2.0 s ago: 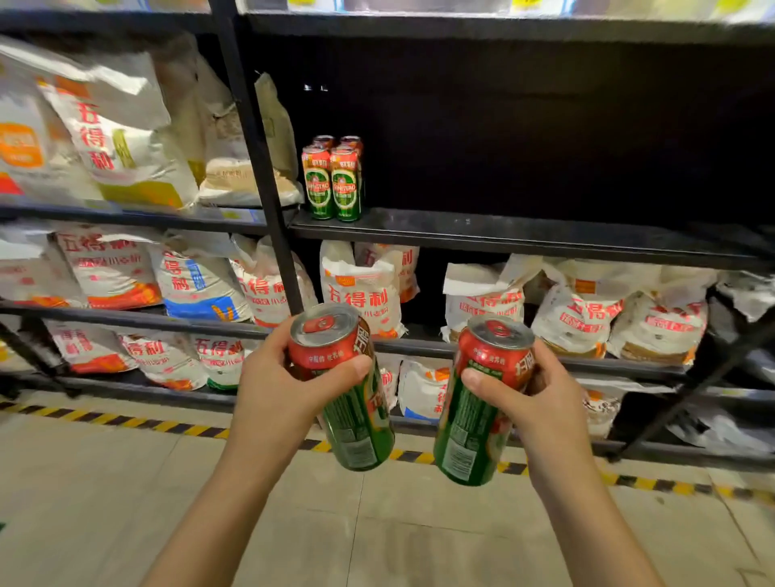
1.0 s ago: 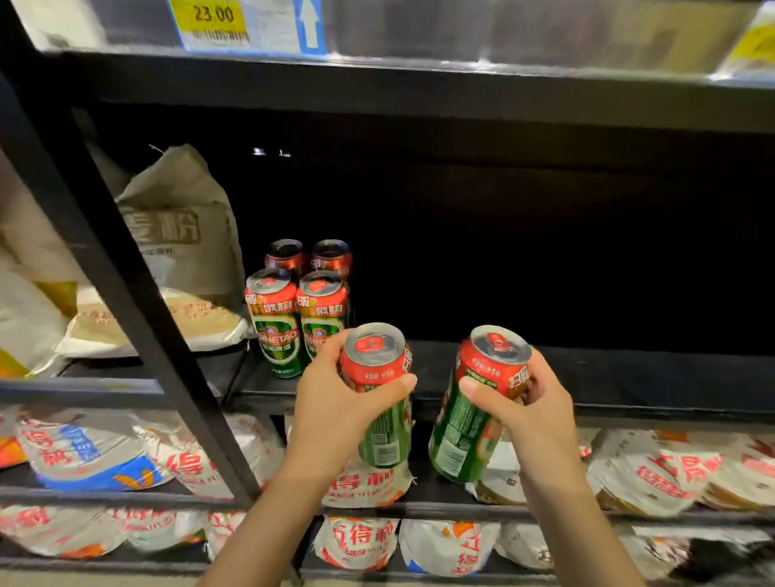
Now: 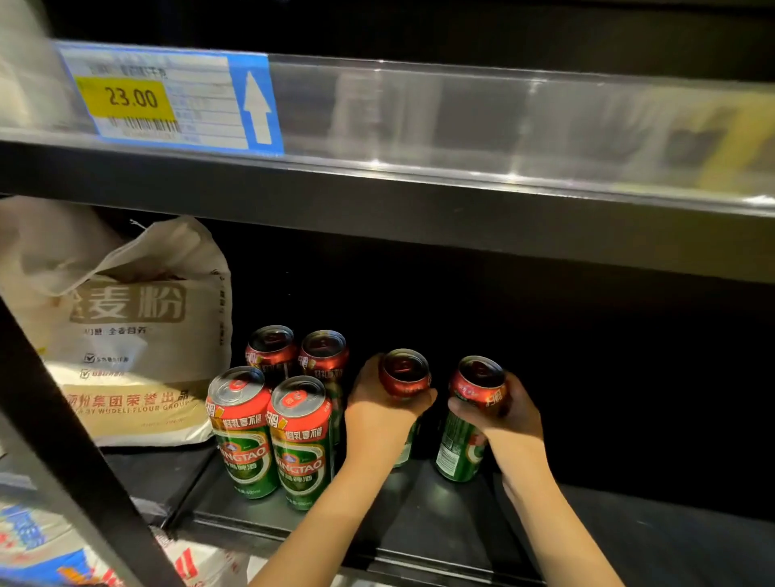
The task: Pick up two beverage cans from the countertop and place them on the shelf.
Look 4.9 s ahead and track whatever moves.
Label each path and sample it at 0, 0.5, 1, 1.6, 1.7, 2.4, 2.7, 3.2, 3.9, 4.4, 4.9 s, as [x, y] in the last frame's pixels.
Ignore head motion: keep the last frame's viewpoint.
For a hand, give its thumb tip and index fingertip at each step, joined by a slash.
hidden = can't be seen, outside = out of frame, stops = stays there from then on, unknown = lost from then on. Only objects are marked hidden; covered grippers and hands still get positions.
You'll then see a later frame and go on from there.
green and red Tsingtao beer can: [403, 399] [399, 397] [399, 397] [399, 402] [399, 402] [396, 401] [393, 401] [392, 403] [388, 404] [388, 402] [381, 398]
green and red Tsingtao beer can: [469, 418] [464, 413] [465, 409] [459, 407] [456, 406] [455, 408] [454, 407] [453, 406] [448, 405] [441, 406] [434, 406]
left hand: [434, 392]/[401, 360] [427, 390]/[391, 347] [429, 435]/[387, 419] [414, 449]/[389, 428] [414, 447]/[387, 430] [415, 444]/[376, 425] [407, 444]/[379, 429] [408, 447]/[371, 429] [401, 452]/[362, 427] [402, 449]/[363, 436] [393, 444]/[363, 437]
right hand: [447, 409]/[478, 371] [436, 405]/[474, 363] [435, 455]/[461, 415] [428, 452]/[457, 418] [424, 450]/[457, 415] [427, 454]/[456, 418] [423, 454]/[457, 415] [421, 453]/[458, 419] [420, 451]/[451, 420] [420, 458]/[438, 428] [414, 459]/[438, 438]

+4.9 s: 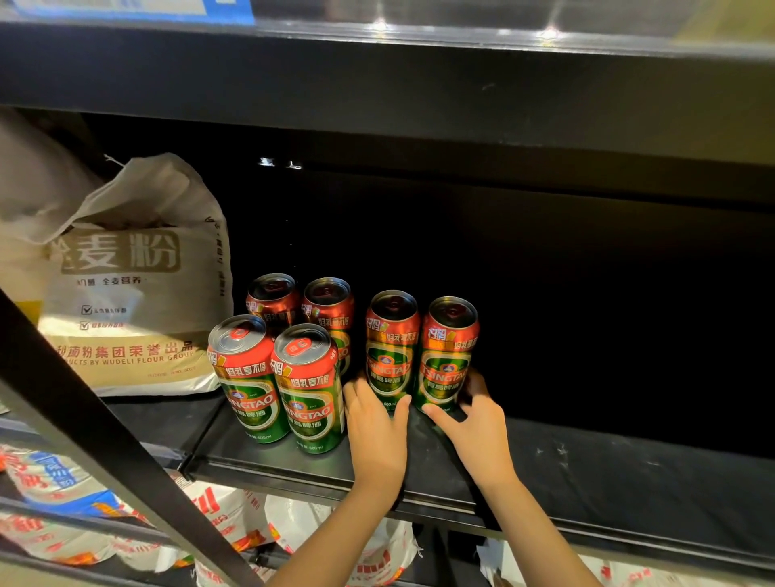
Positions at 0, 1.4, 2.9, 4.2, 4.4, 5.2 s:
left hand: [402, 391]/[372, 385] [398, 476]/[400, 444] unknown
right hand: [423, 406]/[448, 385] [461, 479]/[479, 434] unknown

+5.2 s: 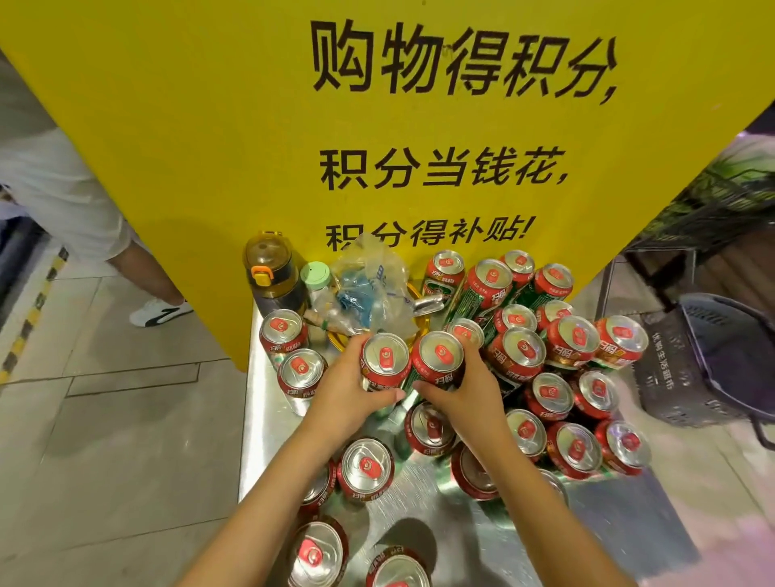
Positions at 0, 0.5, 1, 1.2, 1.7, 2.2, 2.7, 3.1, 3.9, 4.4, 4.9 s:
green and red Tsingtao beer can: [385, 367] [380, 365] [385, 534] hidden hidden hidden hidden hidden hidden hidden hidden
green and red Tsingtao beer can: [436, 363] [463, 349] [628, 514] outside hidden hidden hidden hidden hidden hidden hidden
left hand: [406, 394]/[384, 336] [410, 392]/[376, 329] [446, 563]/[370, 396] unknown
right hand: [412, 383]/[437, 340] [437, 369]/[466, 316] [634, 555]/[642, 372] unknown

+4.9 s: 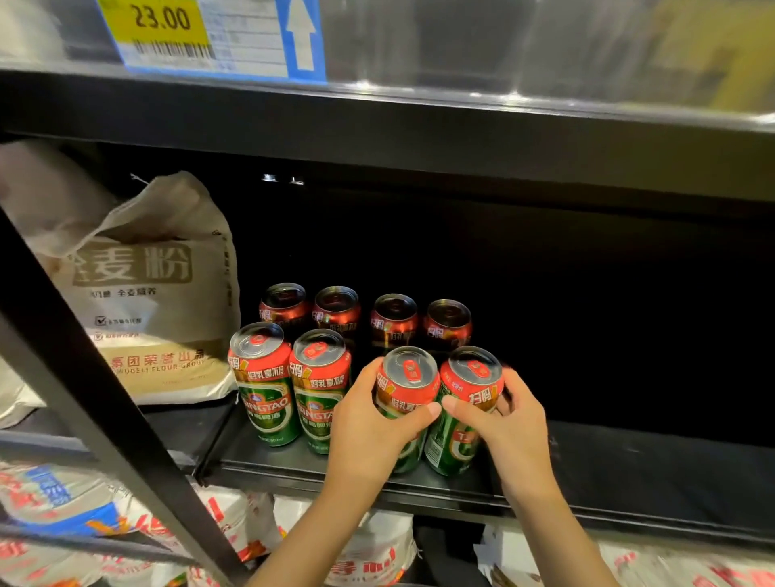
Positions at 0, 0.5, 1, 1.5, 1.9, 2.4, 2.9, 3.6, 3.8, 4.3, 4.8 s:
green and red Tsingtao beer can: [404, 408] [403, 405] [403, 407] [398, 401] [397, 401] [396, 398] [391, 397] [385, 393] [386, 393] hidden hidden
green and red Tsingtao beer can: [463, 409] [460, 409] [460, 406] [458, 400] [458, 400] [456, 399] [451, 395] [444, 390] [439, 400] [439, 400] hidden
left hand: [439, 407]/[405, 356] [434, 409]/[399, 356] [419, 437]/[387, 383] [419, 452]/[381, 410] [406, 459]/[372, 408] [403, 455]/[368, 412] [399, 452]/[361, 414] [387, 469]/[359, 427] [386, 495]/[375, 449] outside unknown
right hand: [440, 408]/[463, 371] [441, 412]/[463, 368] [440, 454]/[474, 387] [424, 459]/[461, 410] [429, 460]/[456, 410] [428, 460]/[457, 412] [425, 457]/[450, 410] [421, 457]/[458, 403] [472, 504]/[494, 453] unknown

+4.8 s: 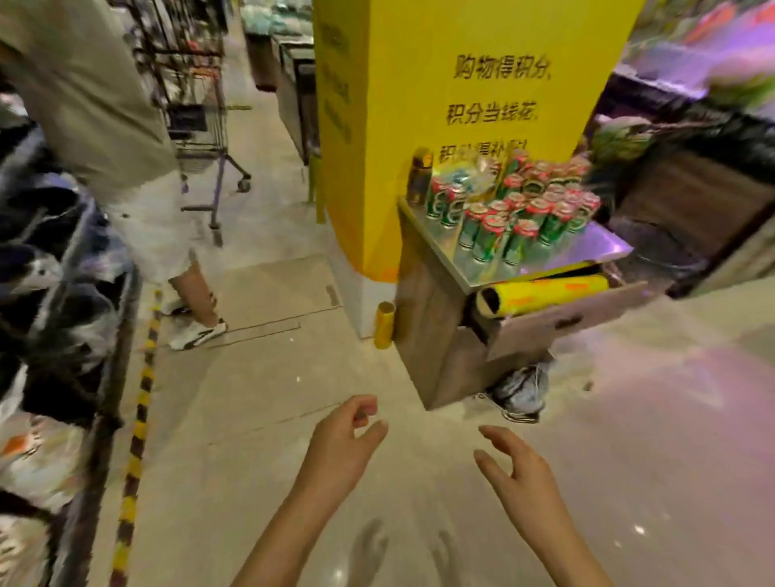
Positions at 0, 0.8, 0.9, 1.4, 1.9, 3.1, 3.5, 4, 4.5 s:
green and red Tsingtao beer can: hidden [534, 182] [534, 182] [534, 182] [534, 182] [559, 136] [599, 123] [603, 191] [580, 338]
green and red Tsingtao beer can: hidden [573, 173] [573, 173] [573, 173] [573, 173] [620, 136] [661, 110] [638, 158] [583, 231]
left hand: [386, 421]/[383, 401] [547, 240]/[546, 232] [562, 227]/[562, 218] [558, 187]/[551, 182] [553, 172]/[531, 160] [580, 125]/[561, 110] [626, 97]/[595, 91] [637, 156]/[600, 150] [609, 283]/[579, 300]
right hand: [473, 454]/[473, 430] [603, 263]/[600, 251] [610, 255]/[610, 242] [612, 183]/[609, 179] [577, 174]/[587, 166] [616, 141]/[618, 128] [664, 109]/[654, 96] [649, 152]/[615, 145] [599, 223]/[539, 223]

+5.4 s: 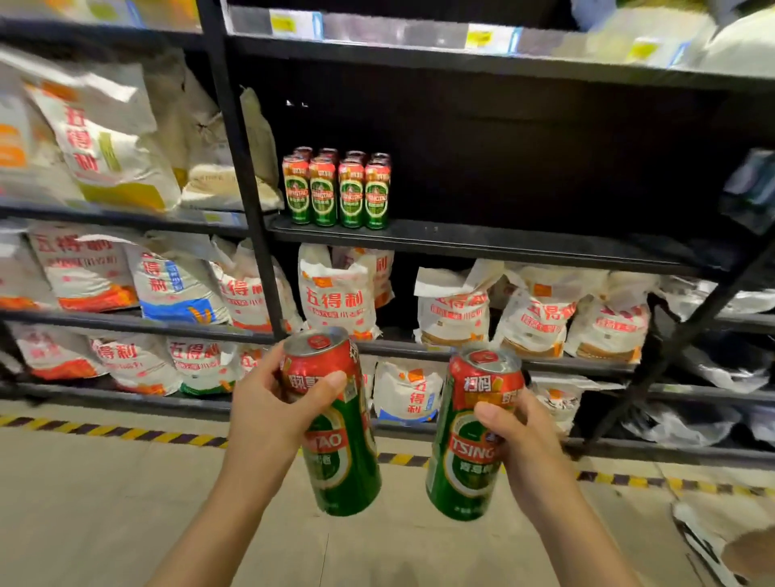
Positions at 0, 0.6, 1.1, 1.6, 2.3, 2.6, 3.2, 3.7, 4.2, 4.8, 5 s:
green and red Tsingtao beer can: [332, 421] [349, 244] [389, 207] [417, 186] [413, 184] [410, 184] [410, 184] [408, 200] stops
green and red Tsingtao beer can: [473, 432] [426, 241] [436, 202] [446, 180] [441, 188] [439, 188] [436, 189] [437, 195] [432, 194] stops
left hand: [341, 373]/[319, 340] [365, 215]/[350, 198] [400, 188]/[392, 167] [432, 164]/[419, 152] [428, 169]/[408, 156] [425, 171]/[407, 158] [424, 172]/[405, 159] [420, 212]/[398, 207] [413, 213]/[395, 210] stops
right hand: [470, 435]/[469, 376] [419, 228]/[427, 228] [432, 191]/[438, 197] [443, 172]/[445, 169] [433, 183]/[443, 176] [433, 185]/[441, 174] [429, 186]/[438, 175] [425, 216]/[436, 203] [420, 216]/[434, 200] [421, 216]/[429, 206] [421, 215]/[429, 206]

